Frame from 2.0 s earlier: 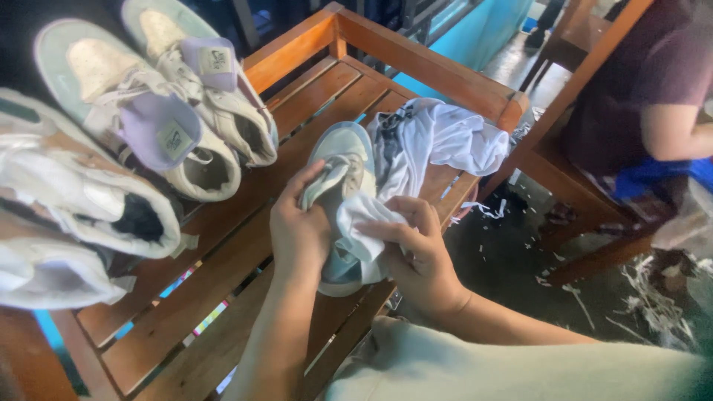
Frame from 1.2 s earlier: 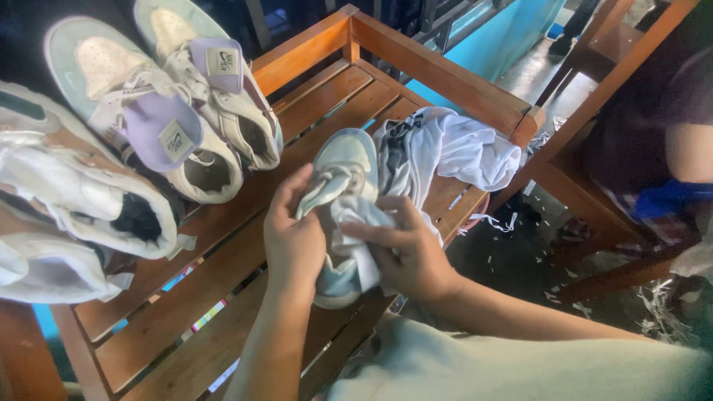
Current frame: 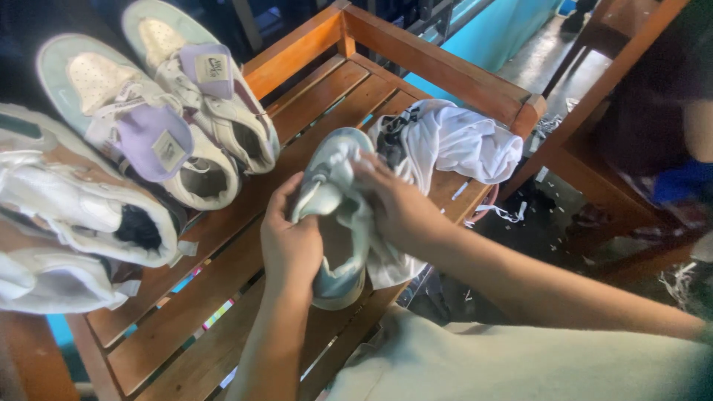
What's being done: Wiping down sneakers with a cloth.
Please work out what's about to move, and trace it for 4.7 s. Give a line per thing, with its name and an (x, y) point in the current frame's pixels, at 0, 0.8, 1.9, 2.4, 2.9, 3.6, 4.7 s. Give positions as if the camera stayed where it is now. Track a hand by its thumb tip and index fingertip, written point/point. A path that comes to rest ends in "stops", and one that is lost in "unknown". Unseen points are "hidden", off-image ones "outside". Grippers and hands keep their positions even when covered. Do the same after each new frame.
white cloth with black print: (429, 162) (430, 177) (433, 171) (432, 205) (432, 170) (426, 178) (427, 168)
left hand: (316, 203)/(306, 172) (315, 204)/(307, 178) (317, 207)/(302, 179) (319, 202)/(306, 184) (313, 208)/(307, 185) stops
right hand: (373, 198)/(348, 170) (367, 170)/(347, 143) (383, 208)/(362, 197) (402, 150)/(381, 130) (377, 223)/(349, 207) (367, 197)/(348, 170) (381, 219)/(354, 189)

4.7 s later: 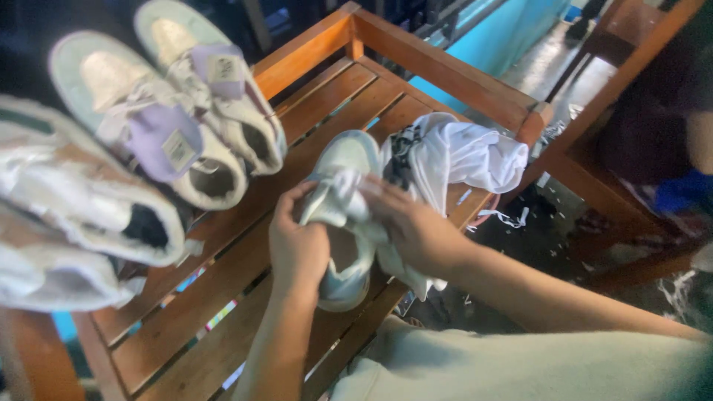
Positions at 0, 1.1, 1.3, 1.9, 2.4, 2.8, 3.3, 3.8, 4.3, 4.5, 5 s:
white and light blue sneaker: (342, 218) (343, 219) (341, 225) (342, 216) (347, 221) (346, 216) (344, 225) (353, 220) (343, 247) (342, 252) (350, 234)
white cloth with black print: (432, 173) (443, 182) (429, 213) (437, 178) (449, 177) (444, 173) (439, 179) (444, 175) (447, 174) (443, 176) (433, 192)
left hand: (321, 214)/(317, 188) (321, 207)/(319, 184) (322, 207)/(314, 184) (325, 210)/(317, 186) (331, 206)/(320, 186) (325, 206)/(320, 185) (332, 185)/(316, 188) (349, 201)/(355, 189) (341, 175)/(331, 176) (332, 195)/(325, 197) (339, 238)/(301, 197)
right hand: (386, 222)/(360, 192) (398, 225)/(376, 207) (367, 147)/(356, 121) (399, 246)/(373, 232) (377, 173)/(364, 144) (426, 248)/(385, 219) (354, 162)/(341, 128) (404, 243)/(379, 231) (355, 163)/(352, 134) (339, 170)/(322, 157) (352, 143)/(346, 119)

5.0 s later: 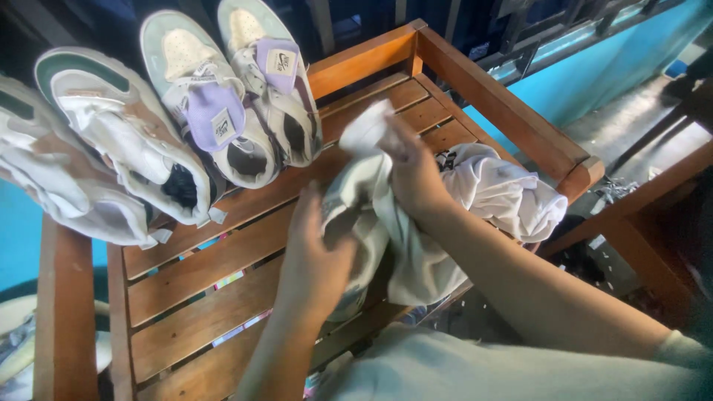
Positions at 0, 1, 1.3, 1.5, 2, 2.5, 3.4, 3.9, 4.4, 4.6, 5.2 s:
white and light blue sneaker: (356, 232) (321, 232) (317, 233) (310, 235) (302, 225) (324, 215) (410, 205) (411, 210) (400, 260) (406, 251) (376, 199)
white cloth with black print: (451, 212) (449, 204) (416, 223) (380, 272) (456, 224) (430, 242) (484, 193) (466, 213) (470, 173) (472, 178) (488, 173)
left hand: (343, 233)/(320, 186) (340, 289)/(283, 232) (337, 293)/(281, 236) (327, 300)/(273, 232) (319, 283)/(286, 233) (352, 287)/(293, 215) (396, 263)/(403, 237) (408, 265)/(404, 253) (396, 279)/(402, 255) (419, 286)/(403, 247) (375, 253)/(305, 183)
right hand: (381, 147)/(382, 123) (395, 235)/(434, 191) (394, 254)/(412, 217) (357, 298)/(362, 274) (405, 192)/(403, 189) (407, 265)/(417, 263) (465, 134)/(471, 121) (434, 172)/(449, 137) (421, 236)/(409, 207) (442, 229)/(432, 175) (518, 149)/(546, 121)

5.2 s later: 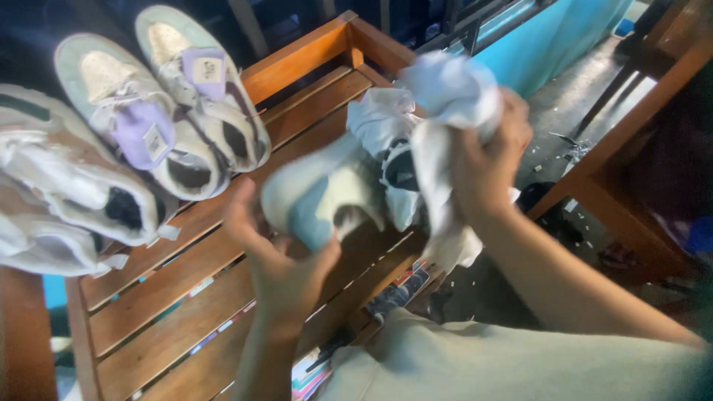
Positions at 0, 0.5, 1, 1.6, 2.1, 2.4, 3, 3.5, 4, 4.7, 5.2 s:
white and light blue sneaker: (325, 192) (244, 224) (133, 308) (125, 340) (167, 299) (191, 302) (307, 197) (327, 198) (324, 197) (327, 180) (352, 173)
white cloth with black print: (432, 150) (372, 212) (360, 251) (298, 281) (221, 321) (315, 302) (393, 214) (408, 198) (405, 207) (382, 236) (404, 194)
left hand: (332, 244)/(251, 187) (265, 276)/(144, 186) (156, 361)/(13, 291) (167, 392)/(27, 327) (198, 371)/(60, 321) (226, 356)/(106, 299) (319, 259)/(234, 218) (278, 254)/(210, 206) (167, 229)/(130, 182) (337, 189)/(327, 160) (347, 188)/(290, 172)
right hand: (455, 124)/(476, 93) (283, 191)/(280, 117) (284, 218)/(270, 189) (247, 261)/(224, 244) (174, 346)/(112, 333) (290, 230)/(252, 204) (334, 214)/(281, 200) (353, 203)/(305, 200) (359, 204)/(310, 199) (361, 187)/(328, 154) (418, 94)/(392, 75)

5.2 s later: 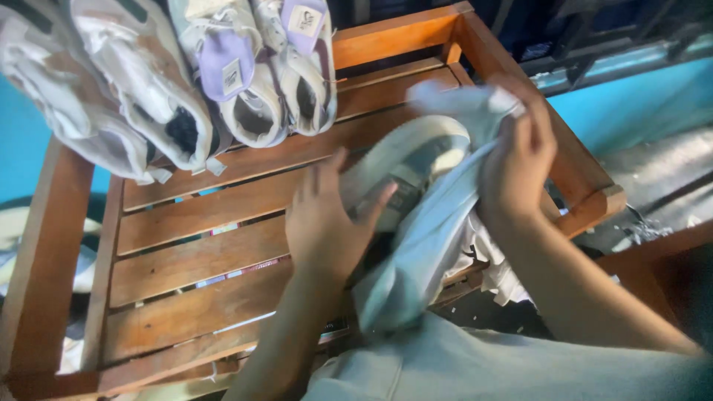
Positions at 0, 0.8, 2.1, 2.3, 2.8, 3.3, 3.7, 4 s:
white and light blue sneaker: (401, 178) (397, 187) (366, 201) (382, 188) (368, 196) (398, 187) (396, 184) (382, 198)
white cloth with black print: (446, 217) (409, 248) (397, 265) (411, 243) (396, 238) (447, 232) (458, 223) (427, 221)
left hand: (391, 191)/(342, 155) (342, 182)/(339, 176) (341, 188)/(341, 179) (338, 188)/(343, 179) (332, 188)/(337, 176) (341, 188)/(344, 179) (335, 179)/(339, 175) (335, 179)/(342, 176)
right hand: (499, 123)/(480, 95) (415, 177)/(389, 166) (397, 201)/(376, 168) (361, 236)/(332, 194) (417, 144)/(411, 117) (391, 206)/(348, 180) (372, 232)/(359, 185) (455, 173)/(448, 125)

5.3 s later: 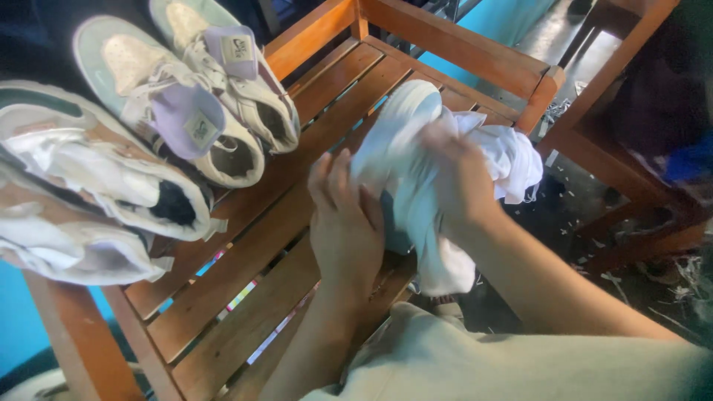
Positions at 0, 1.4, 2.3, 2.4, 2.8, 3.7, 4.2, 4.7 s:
white and light blue sneaker: (396, 162) (402, 170) (380, 180) (377, 179) (382, 178) (382, 178) (402, 160) (388, 176)
white cloth with black print: (429, 189) (461, 172) (441, 167) (437, 188) (444, 198) (446, 186) (486, 145) (460, 150)
left hand: (365, 192)/(346, 152) (350, 188)/(362, 181) (338, 197)/(344, 188) (339, 194)/(347, 185) (341, 195)/(347, 184) (337, 188)/(344, 188) (342, 188)/(345, 189) (331, 190)/(345, 202)
right hand: (442, 143)/(424, 147) (427, 91)/(404, 70) (440, 53)/(417, 39) (407, 115)/(384, 83) (399, 132)/(387, 96) (407, 88)/(405, 84) (402, 171)/(396, 169) (473, 34)/(454, 43)

